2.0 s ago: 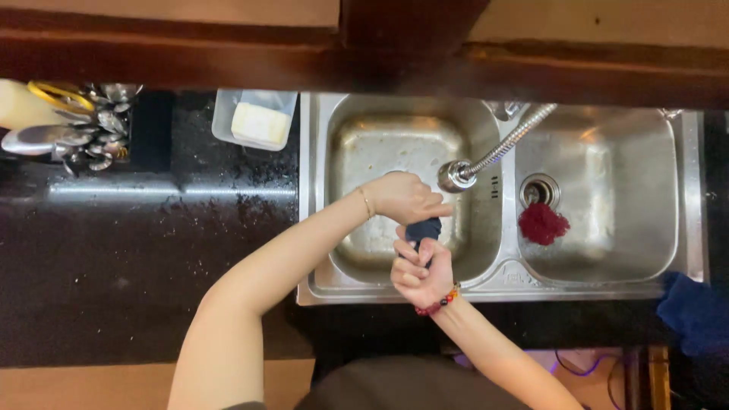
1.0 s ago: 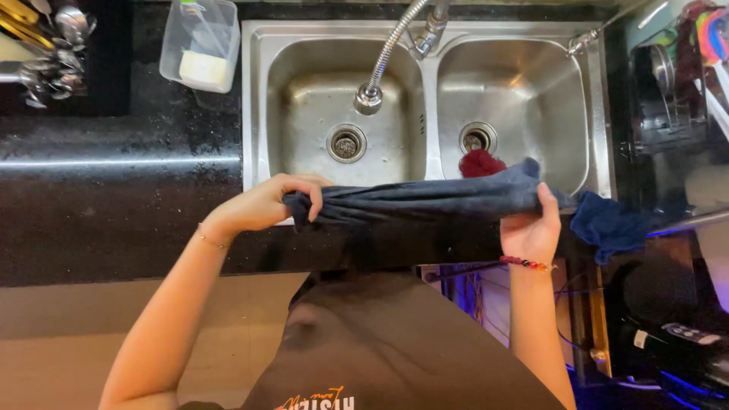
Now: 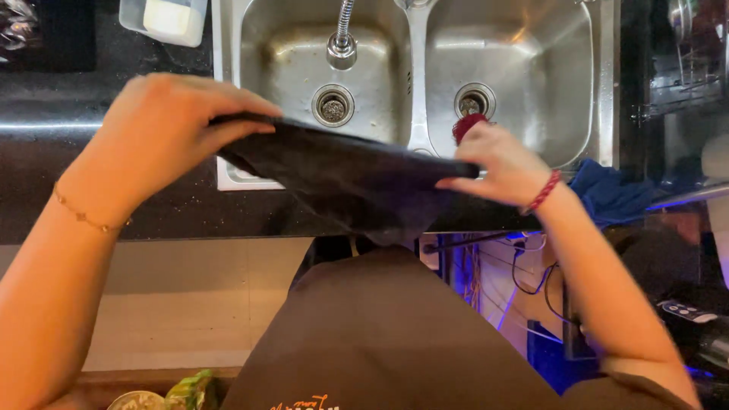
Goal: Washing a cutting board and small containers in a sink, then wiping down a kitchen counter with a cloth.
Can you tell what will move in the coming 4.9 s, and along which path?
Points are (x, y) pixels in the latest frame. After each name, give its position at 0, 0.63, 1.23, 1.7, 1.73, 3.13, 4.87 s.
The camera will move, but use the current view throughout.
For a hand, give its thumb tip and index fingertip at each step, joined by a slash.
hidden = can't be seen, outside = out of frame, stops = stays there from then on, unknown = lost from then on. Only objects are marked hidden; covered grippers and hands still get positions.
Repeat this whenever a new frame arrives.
dark gray cloth: (353, 177) (402, 211) (402, 205) (439, 212) (422, 220) (162, 157) (474, 237)
blue cloth: (609, 195) (609, 195) (609, 195) (609, 195) (609, 195) hidden (565, 123)
left hand: (259, 137)/(273, 111) (317, 271)/(313, 265) (345, 207)/(348, 176) (378, 228)/(395, 201) (363, 229)/(380, 203) (157, 184)/(146, 156) (499, 273)/(527, 258)
right hand: (445, 187)/(461, 169) (515, 270)/(517, 253) (470, 200)/(474, 162) (490, 195)/(529, 168) (472, 200)/(512, 175) (193, 120)/(206, 87) (565, 121)/(567, 116)

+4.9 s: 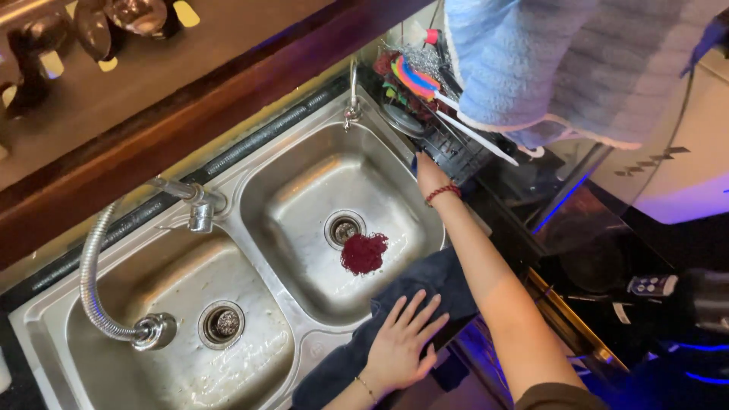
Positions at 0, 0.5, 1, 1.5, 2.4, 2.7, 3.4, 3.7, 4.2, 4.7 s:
dark gray cloth: (393, 325) (406, 300) (391, 309) (345, 349) outside stops
blue cloth: (416, 163) (386, 128) (361, 85) (473, 183) (238, 336) (173, 369) (160, 380) (147, 401) outside (198, 319)
left hand: (431, 348)/(444, 315) (426, 339)/(441, 309) (414, 348)/(427, 322) outside/(306, 397) (209, 364)/(199, 328) (128, 399)/(146, 376) (153, 405)/(137, 360) outside/(108, 367) outside (182, 321)/(181, 314)
right hand: (417, 160)/(418, 154) (402, 148)/(391, 121) (365, 106)/(368, 85) (475, 207)/(470, 186) (239, 302)/(232, 283) (215, 381)/(177, 342) (183, 386)/(158, 337) outside/(138, 387) outside (193, 336)/(198, 326)

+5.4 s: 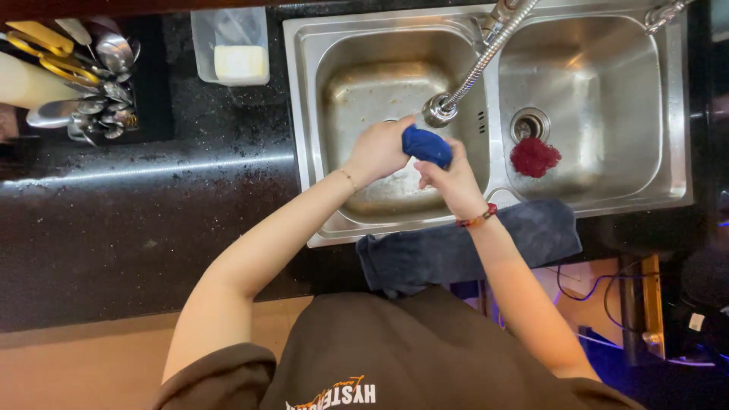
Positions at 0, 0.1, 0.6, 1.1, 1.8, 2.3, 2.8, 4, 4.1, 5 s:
blue cloth: (426, 146) (410, 153) (408, 159) (421, 166) (415, 175) (378, 214) (320, 240) (168, 269) (125, 273) (199, 269)
left hand: (411, 149)/(414, 135) (401, 175)/(397, 168) (415, 180)/(403, 177) (409, 161)/(420, 137) (394, 179)/(407, 157) (360, 197)/(364, 185) (294, 220)/(317, 233) (132, 300)/(125, 262) (45, 308)/(65, 267) (196, 345)/(223, 327)
right hand: (421, 165)/(433, 143) (426, 176)/(459, 126) (412, 155)/(417, 150) (413, 170)/(417, 164) (418, 189)/(429, 171) (401, 202)/(402, 200) (366, 207)/(313, 213) (216, 309)/(204, 265) (207, 306)/(208, 282) (249, 353)/(249, 338)

